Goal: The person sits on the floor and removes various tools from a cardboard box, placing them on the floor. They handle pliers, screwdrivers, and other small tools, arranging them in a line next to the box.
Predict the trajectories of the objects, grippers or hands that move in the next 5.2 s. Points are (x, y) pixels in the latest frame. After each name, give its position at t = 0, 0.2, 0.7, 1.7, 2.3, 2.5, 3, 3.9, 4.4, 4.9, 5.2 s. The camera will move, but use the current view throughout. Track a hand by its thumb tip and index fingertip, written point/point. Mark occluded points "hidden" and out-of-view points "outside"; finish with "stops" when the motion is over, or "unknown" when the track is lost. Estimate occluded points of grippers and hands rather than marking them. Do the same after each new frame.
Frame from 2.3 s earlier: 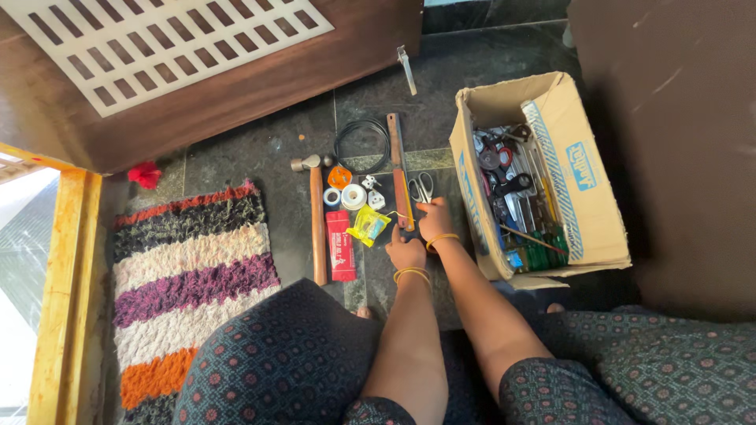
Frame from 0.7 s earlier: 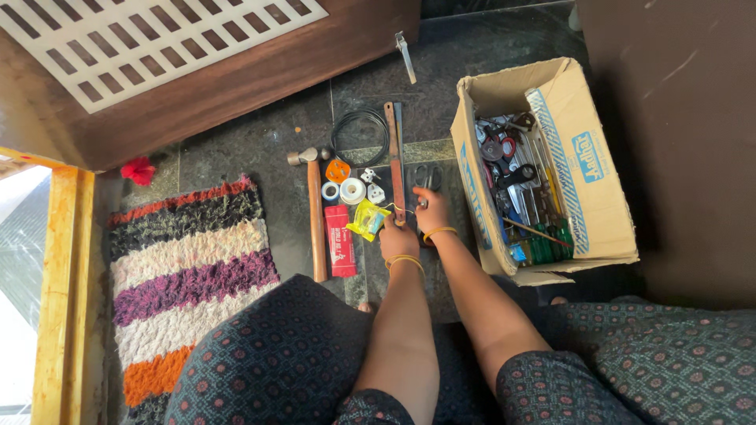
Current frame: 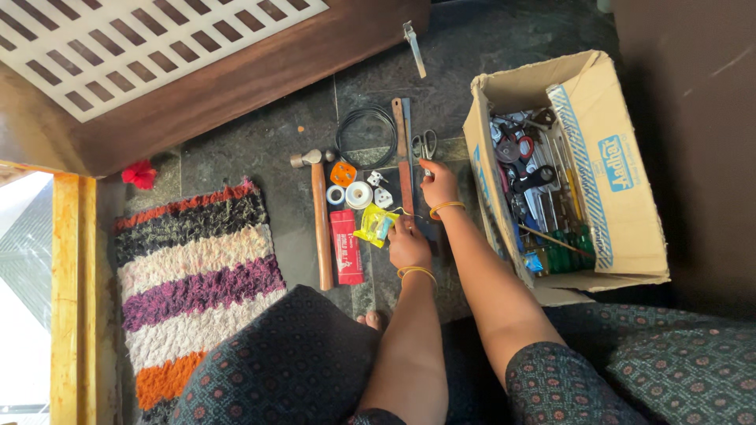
red-handled scissors: (523, 149) (523, 149) (523, 149) (523, 149) (523, 149) (523, 149) (532, 138) (467, 154) (394, 170) (441, 169) (441, 168)
left hand: (412, 224)/(406, 220) (413, 225)/(403, 219) (413, 232)/(400, 217) (422, 199)/(414, 199) (505, 189)/(480, 172) (504, 190)/(484, 174) (504, 189)/(487, 175) (428, 169)/(442, 174) (403, 174)/(398, 167) (444, 192)/(433, 187) (448, 194)/(440, 191)
right hand: (428, 177)/(421, 160) (426, 177)/(420, 161) (422, 178)/(415, 161) (437, 156)/(434, 149) (525, 183)/(529, 178) (518, 185)/(530, 176) (537, 170)/(542, 168) (497, 103)/(497, 104) (431, 213)/(425, 211) (433, 201)/(438, 204) (436, 205)/(440, 206)

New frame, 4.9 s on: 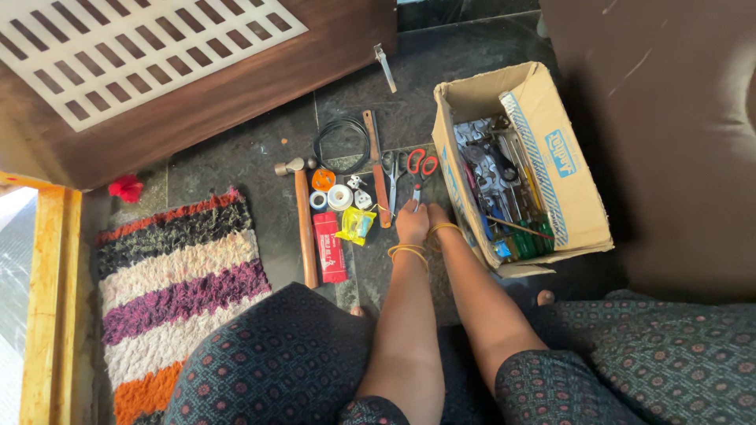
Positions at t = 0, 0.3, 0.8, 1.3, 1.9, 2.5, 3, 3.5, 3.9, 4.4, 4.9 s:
pink-handled pliers: (470, 179) (470, 179) (470, 179) (470, 179) (470, 179) (470, 179) (470, 179) (471, 162) (471, 164) (477, 159) (500, 123)
left hand: (423, 201)/(413, 196) (427, 203)/(419, 201) (422, 201)/(419, 198) (410, 202)/(408, 200) (398, 182)/(397, 180) (448, 175)/(444, 175) (475, 211)/(458, 196) (472, 202)/(468, 213) (474, 206)/(472, 217) (476, 207)/(473, 218) (466, 189)/(457, 196)
right hand: (413, 211)/(419, 214) (416, 214)/(420, 216) (414, 209)/(420, 213) (419, 223)/(421, 222) (389, 208)/(390, 204) (450, 175)/(445, 172) (484, 150)/(480, 148) (465, 171)/(464, 156) (463, 165)/(467, 166) (471, 159)/(476, 162) (507, 126)/(501, 127)

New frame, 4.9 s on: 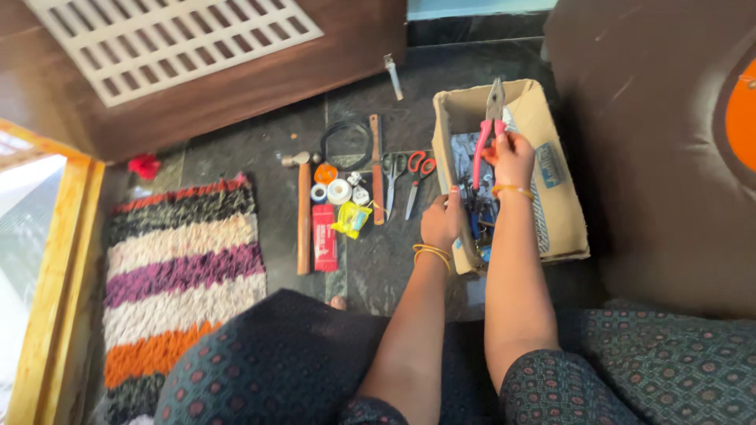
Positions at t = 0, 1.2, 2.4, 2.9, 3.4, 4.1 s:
pink-handled pliers: (490, 128) (365, 257) (374, 256) stops
blue-handled wire cutter: (475, 224) (475, 224) (475, 224) (475, 224) (490, 206) (391, 180)
left hand: (455, 189)/(448, 197) (376, 258)/(362, 272) (464, 210)/(441, 195) (462, 209)/(442, 193) (462, 207)/(445, 201) (348, 198)/(365, 190)
right hand: (498, 135)/(493, 136) (374, 251)/(374, 246) (483, 208)/(493, 205) (482, 216)/(488, 213) (488, 198)/(485, 189) (401, 182)/(394, 174)

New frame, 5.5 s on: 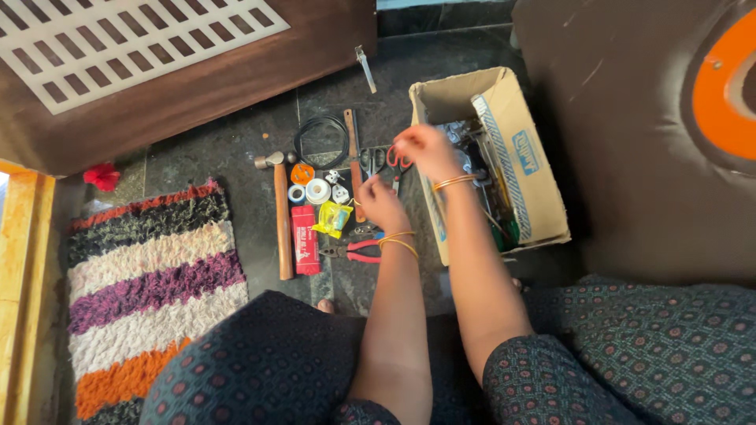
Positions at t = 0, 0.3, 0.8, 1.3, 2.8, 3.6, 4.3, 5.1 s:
thin brown rod: (481, 213) (481, 213) (480, 184) (479, 153) (363, 194) (359, 192) stops
left hand: (377, 179)/(378, 177) (444, 189)/(423, 175) (445, 195)/(425, 176) (437, 186)/(421, 180) (367, 217)/(368, 217) (359, 218)/(365, 223) (444, 197)/(421, 176) (444, 197)/(429, 188)
right hand: (403, 146)/(402, 142) (483, 168)/(485, 169) (468, 211)/(477, 207) (477, 164)/(475, 158) (354, 198)/(359, 184) (364, 201)/(364, 188) (480, 168)/(492, 173) (483, 201)/(490, 198)

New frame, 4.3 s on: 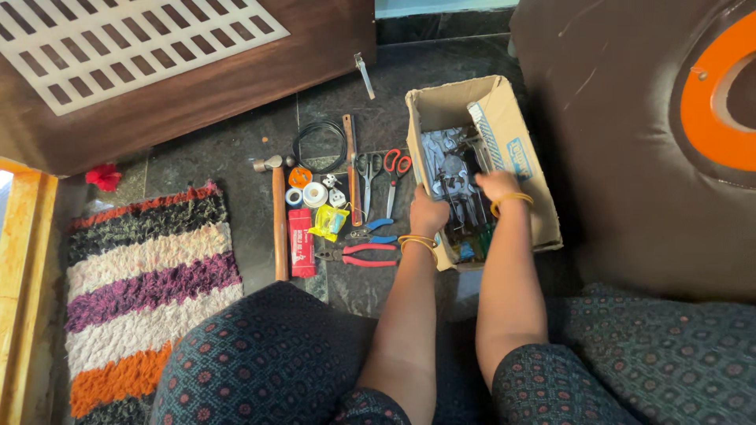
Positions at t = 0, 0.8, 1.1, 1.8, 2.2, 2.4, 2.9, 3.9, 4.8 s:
dark steel spanner: hidden hidden hidden hidden hidden (459, 193) (469, 158) (381, 202) (380, 200)
left hand: (439, 204)/(416, 183) (439, 204)/(424, 195) (436, 204)/(426, 193) (440, 198)/(425, 194) (436, 200)/(424, 194) (436, 206)/(417, 189) (408, 187)/(407, 186) (372, 245)/(373, 242) (439, 194)/(423, 183)
right hand: (475, 176)/(487, 181) (478, 209)/(485, 206) (475, 211)/(485, 201) (435, 211)/(434, 196) (450, 198)/(451, 193) (463, 192)/(463, 188) (480, 150)/(478, 150) (377, 206)/(377, 200) (472, 179)/(475, 178)

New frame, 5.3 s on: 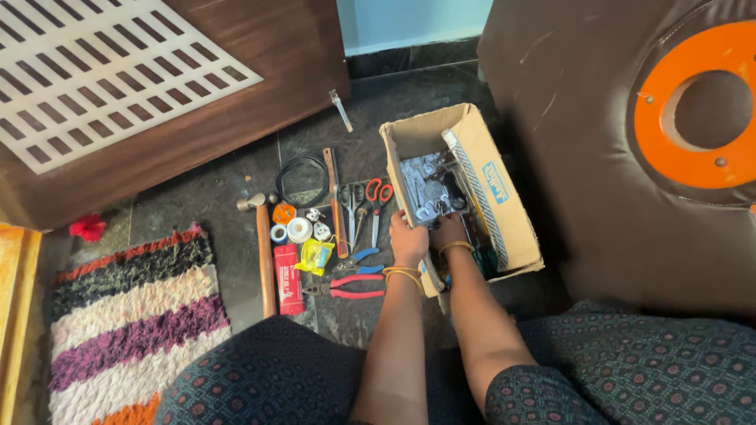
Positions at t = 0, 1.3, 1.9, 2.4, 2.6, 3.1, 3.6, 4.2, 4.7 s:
small shiny spanner: hidden (417, 155) (329, 253) (272, 284) (275, 282) stops
left hand: (421, 224)/(401, 210) (375, 204)/(382, 204) (329, 259)/(329, 256) (280, 297)/(281, 292) (282, 297)/(281, 294) (309, 254)/(304, 250) (433, 231)/(402, 216) (425, 233)/(410, 224) (421, 228)/(406, 222)
right hand: (430, 228)/(437, 214) (411, 164)/(413, 155) (332, 236)/(328, 231) (305, 280)/(299, 271) (306, 277)/(301, 267) (320, 243)/(315, 239) (459, 196)/(458, 196) (458, 259)/(461, 252) (453, 242)/(453, 237)

